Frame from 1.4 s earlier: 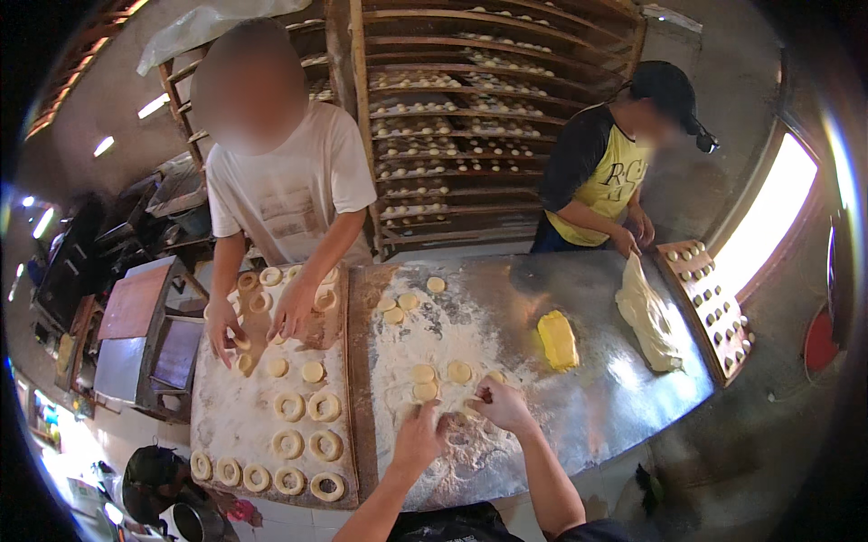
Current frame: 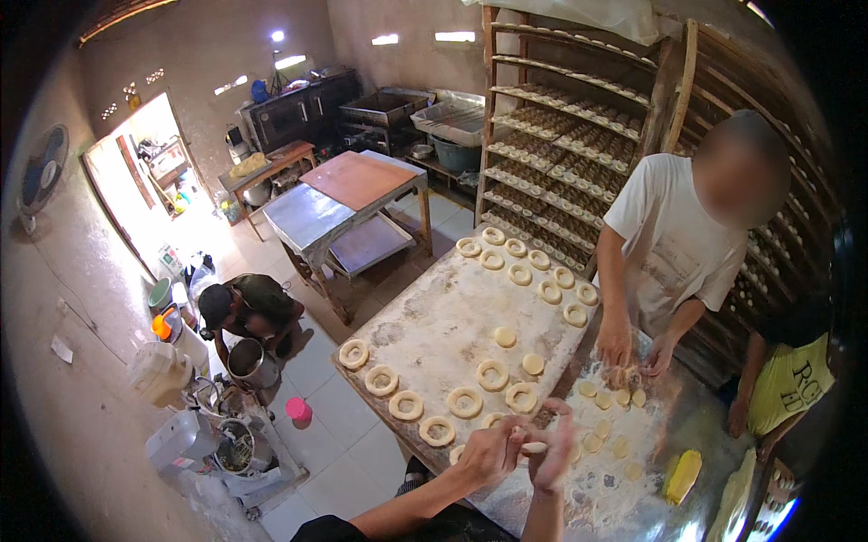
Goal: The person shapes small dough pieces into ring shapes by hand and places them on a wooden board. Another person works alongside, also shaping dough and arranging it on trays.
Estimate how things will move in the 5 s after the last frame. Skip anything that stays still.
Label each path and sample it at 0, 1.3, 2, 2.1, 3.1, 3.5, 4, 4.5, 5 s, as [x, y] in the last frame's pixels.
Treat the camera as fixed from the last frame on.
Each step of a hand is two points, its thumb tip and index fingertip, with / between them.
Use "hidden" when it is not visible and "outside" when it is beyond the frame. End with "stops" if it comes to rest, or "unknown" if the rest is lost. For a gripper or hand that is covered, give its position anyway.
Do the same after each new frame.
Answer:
dough ring: [533, 446] [442, 379] [433, 378] stops
dough ring: hidden hidden [569, 457] [566, 457] [579, 460] [544, 441] [453, 375] [422, 348] [414, 360]
left hand: [519, 433]/[519, 420] [452, 349]/[446, 322] [500, 411]/[509, 383] [513, 422]/[522, 397] [576, 452]/[586, 433] [528, 417]/[531, 409] [445, 359]/[450, 354] [420, 332]/[423, 330] [414, 355]/[404, 325]
right hand: [532, 427]/[547, 395] [469, 351]/[497, 344] [572, 459]/[582, 458] [568, 459]/[578, 458] [597, 455]/[597, 436] [564, 426]/[552, 401] [463, 372]/[466, 349] [438, 321]/[435, 317] [424, 354]/[448, 322]

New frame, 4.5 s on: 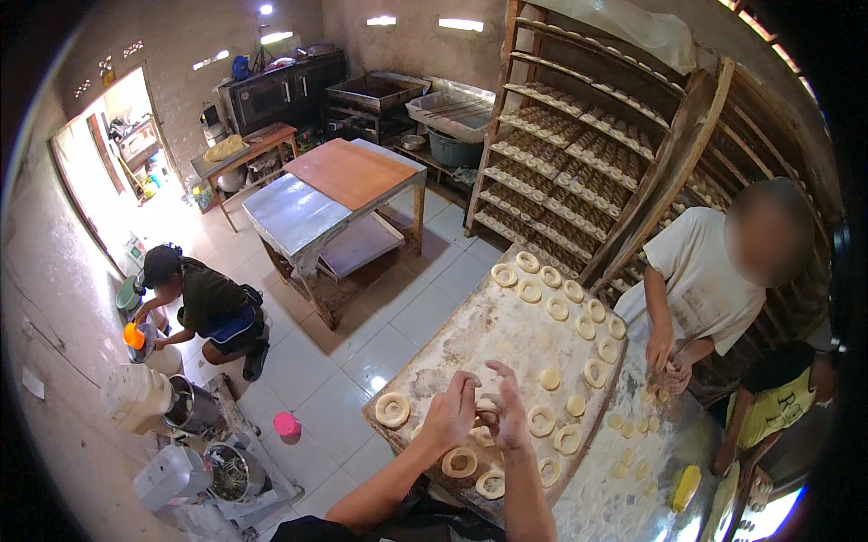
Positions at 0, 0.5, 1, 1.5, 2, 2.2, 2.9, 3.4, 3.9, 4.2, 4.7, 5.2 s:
dough ring: [486, 411] [457, 409] stops
dough ring: hidden hidden [624, 475] [625, 490] [637, 491] [637, 489] [595, 483] [524, 441] [469, 392] [449, 390] [425, 387] [424, 382]
left hand: [473, 387]/[473, 382] [452, 401]/[439, 367] [525, 428]/[531, 398] [611, 493]/[607, 483] [616, 495]/[632, 481] [618, 488]/[641, 476] [582, 469]/[575, 455] [507, 425]/[503, 410] [459, 379]/[461, 371] [440, 356]/[442, 354] [418, 377]/[406, 345] [409, 386]/[400, 344]
right hand: [503, 381]/[488, 368] [464, 399]/[488, 363] [612, 466]/[615, 464] [614, 493]/[626, 479] [613, 486]/[627, 464] [617, 496]/[626, 473] [610, 463]/[602, 432] [560, 428]/[522, 396] [475, 381]/[471, 357] [455, 357]/[449, 339] [431, 373]/[443, 340] [477, 404]/[493, 371]

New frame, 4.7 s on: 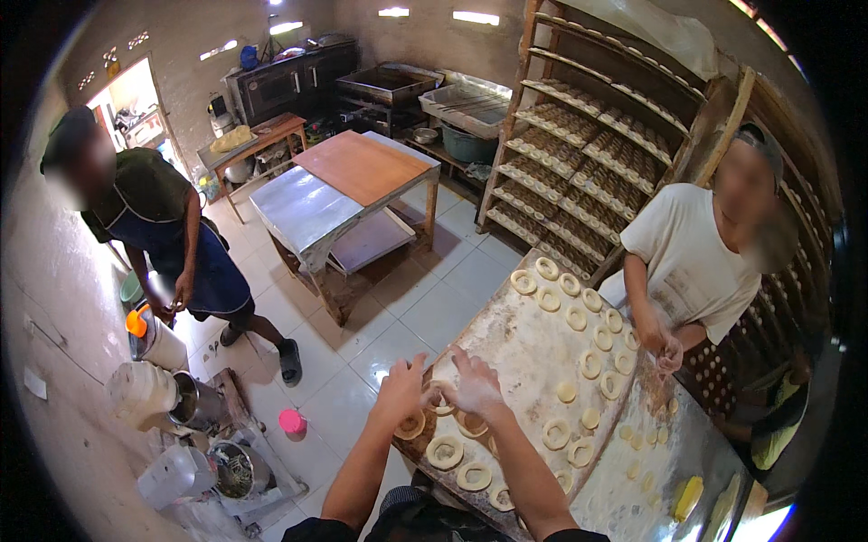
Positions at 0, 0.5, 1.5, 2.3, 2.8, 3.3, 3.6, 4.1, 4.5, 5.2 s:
dough ring: hidden hidden [652, 493] [638, 497] [596, 464] [567, 430] [551, 420] [529, 407] stops
left hand: [433, 386]/[421, 353] [423, 395]/[415, 352] [639, 497]/[637, 483] [628, 477]/[626, 463] [577, 452]/[573, 442] [561, 407]/[558, 403] [557, 373]/[543, 352] [519, 407]/[526, 366] [509, 405]/[517, 364] [653, 509]/[650, 499]
right hand: [446, 383]/[459, 348] [494, 417]/[510, 383] [642, 489]/[655, 471] [655, 479]/[638, 459] [588, 463]/[590, 424] [582, 412]/[573, 389] [567, 379]/[584, 374] [527, 410]/[560, 378] [602, 478]/[623, 467] [651, 511]/[662, 499]

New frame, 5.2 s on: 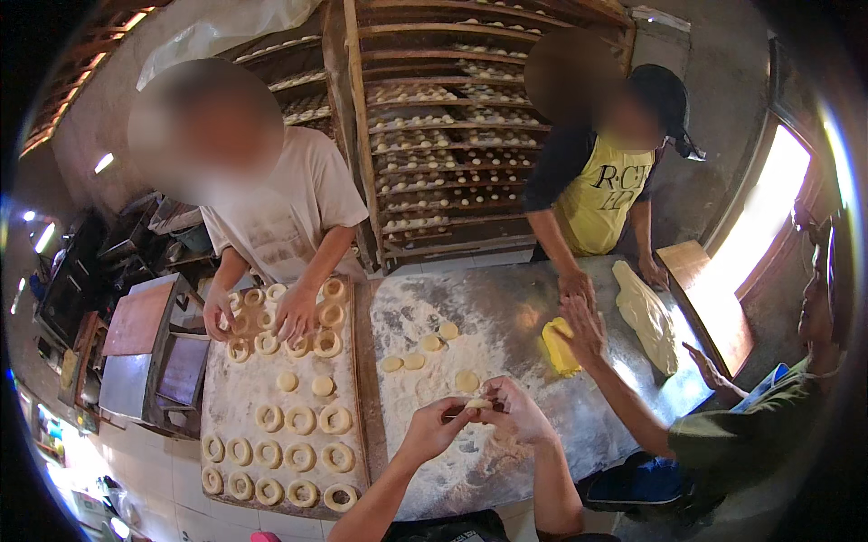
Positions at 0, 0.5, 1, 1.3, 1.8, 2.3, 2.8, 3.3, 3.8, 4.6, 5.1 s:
dough ring: [477, 404] [422, 410] [361, 436] [294, 435] [250, 424] [231, 404] [244, 419] stops
dough ring: hidden hidden hidden hidden hidden hidden hidden hidden [466, 380] [428, 402] [372, 423]
left hand: [470, 412]/[464, 403] [416, 413]/[405, 391] [350, 424]/[346, 414] [296, 425]/[299, 420] [243, 409]/[250, 409] [227, 393]/[236, 395] [246, 406]/[229, 391] [244, 417]/[225, 395] [418, 405]/[414, 390] [416, 407]/[411, 386] [369, 414]/[363, 400]
right hand: [480, 412]/[487, 391] [437, 416]/[432, 380] [378, 411]/[359, 393] [310, 416]/[310, 392] [259, 406]/[263, 391] [242, 381]/[247, 372] [254, 405]/[259, 366] [306, 404]/[311, 378] [466, 385]/[474, 370] [443, 409]/[438, 374] [382, 407]/[374, 384]

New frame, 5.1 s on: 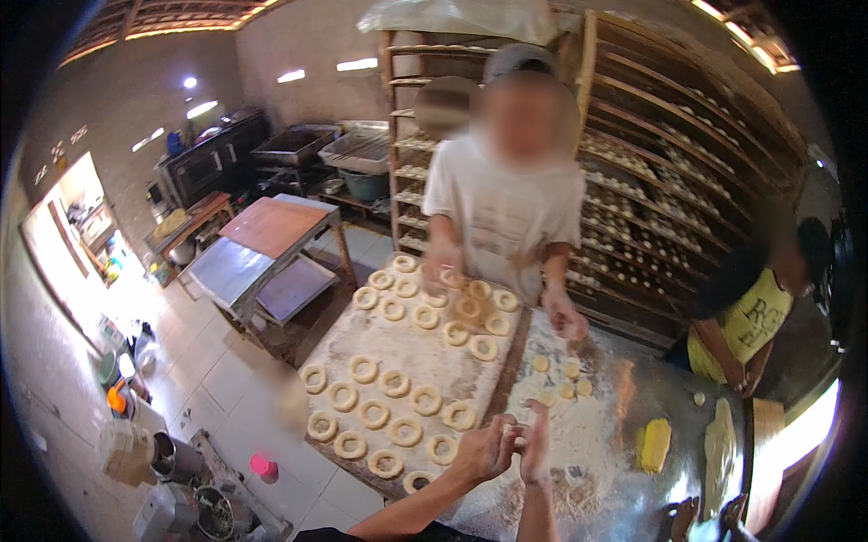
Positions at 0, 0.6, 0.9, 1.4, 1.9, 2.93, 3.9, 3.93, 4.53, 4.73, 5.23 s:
dough ring: [519, 436] [397, 389] [365, 357] [358, 333] [341, 357] stops
dough ring: hidden hidden hidden hidden hidden [555, 412] [526, 431] [521, 430] [455, 381] [455, 374] [444, 362]
left hand: [507, 427]/[504, 412] [390, 373]/[391, 371] [356, 347]/[359, 347] [351, 328]/[347, 323] [342, 367]/[329, 337] [546, 419]/[541, 408] [521, 431]/[515, 420] [517, 431]/[511, 420] [457, 380]/[458, 378] [451, 364]/[452, 363] [445, 355]/[439, 327]
right hand: [528, 426]/[520, 402] [413, 369]/[410, 354] [388, 341]/[383, 331] [354, 317]/[364, 317] [343, 358]/[357, 325] [551, 423]/[565, 405] [573, 421]/[539, 409] [567, 420]/[532, 408] [477, 375]/[477, 364] [477, 363]/[477, 350] [463, 357]/[498, 330]

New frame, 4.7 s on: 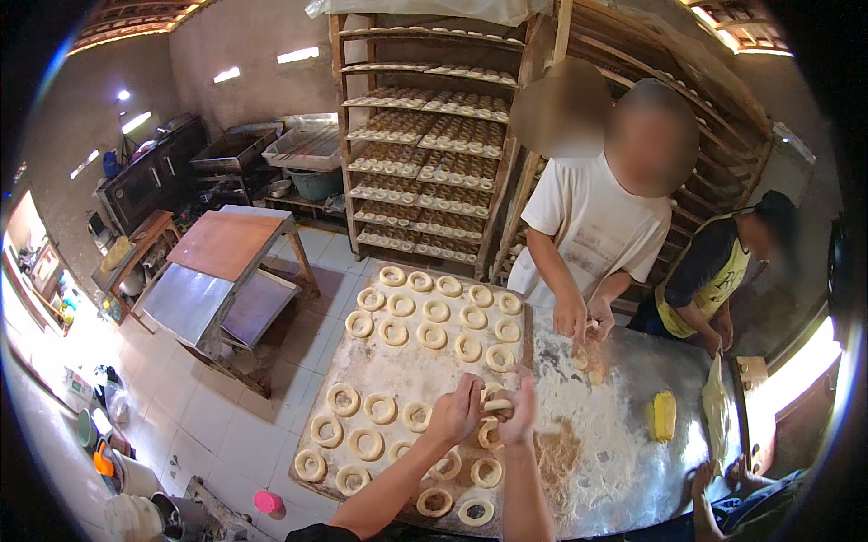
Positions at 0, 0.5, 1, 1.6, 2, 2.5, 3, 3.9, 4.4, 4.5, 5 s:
dough ring: [498, 404] [466, 384] [462, 386] [462, 386] [462, 386] [462, 386] [462, 386] [462, 386] hidden hidden hidden
dough ring: hidden hidden [576, 382] [602, 402] [601, 417] [609, 444] [551, 430] [404, 362] [400, 369] stops
left hand: [481, 388]/[478, 385] [457, 371]/[443, 341] [448, 384]/[439, 350] [597, 410]/[587, 400] [602, 425]/[600, 411] [601, 453]/[595, 419] [545, 423]/[540, 418] [407, 359]/[402, 355] [385, 356]/[369, 328] [388, 372]/[376, 337] [390, 370]/[379, 340]
right hand: [510, 383]/[501, 366] [479, 372]/[511, 338] [568, 383]/[570, 381] [602, 407]/[609, 387] [604, 396]/[621, 375] [637, 424]/[626, 408] [578, 409]/[550, 390] [403, 358]/[405, 343] [404, 350]/[419, 315] [405, 365]/[410, 330] [435, 370]/[437, 351]

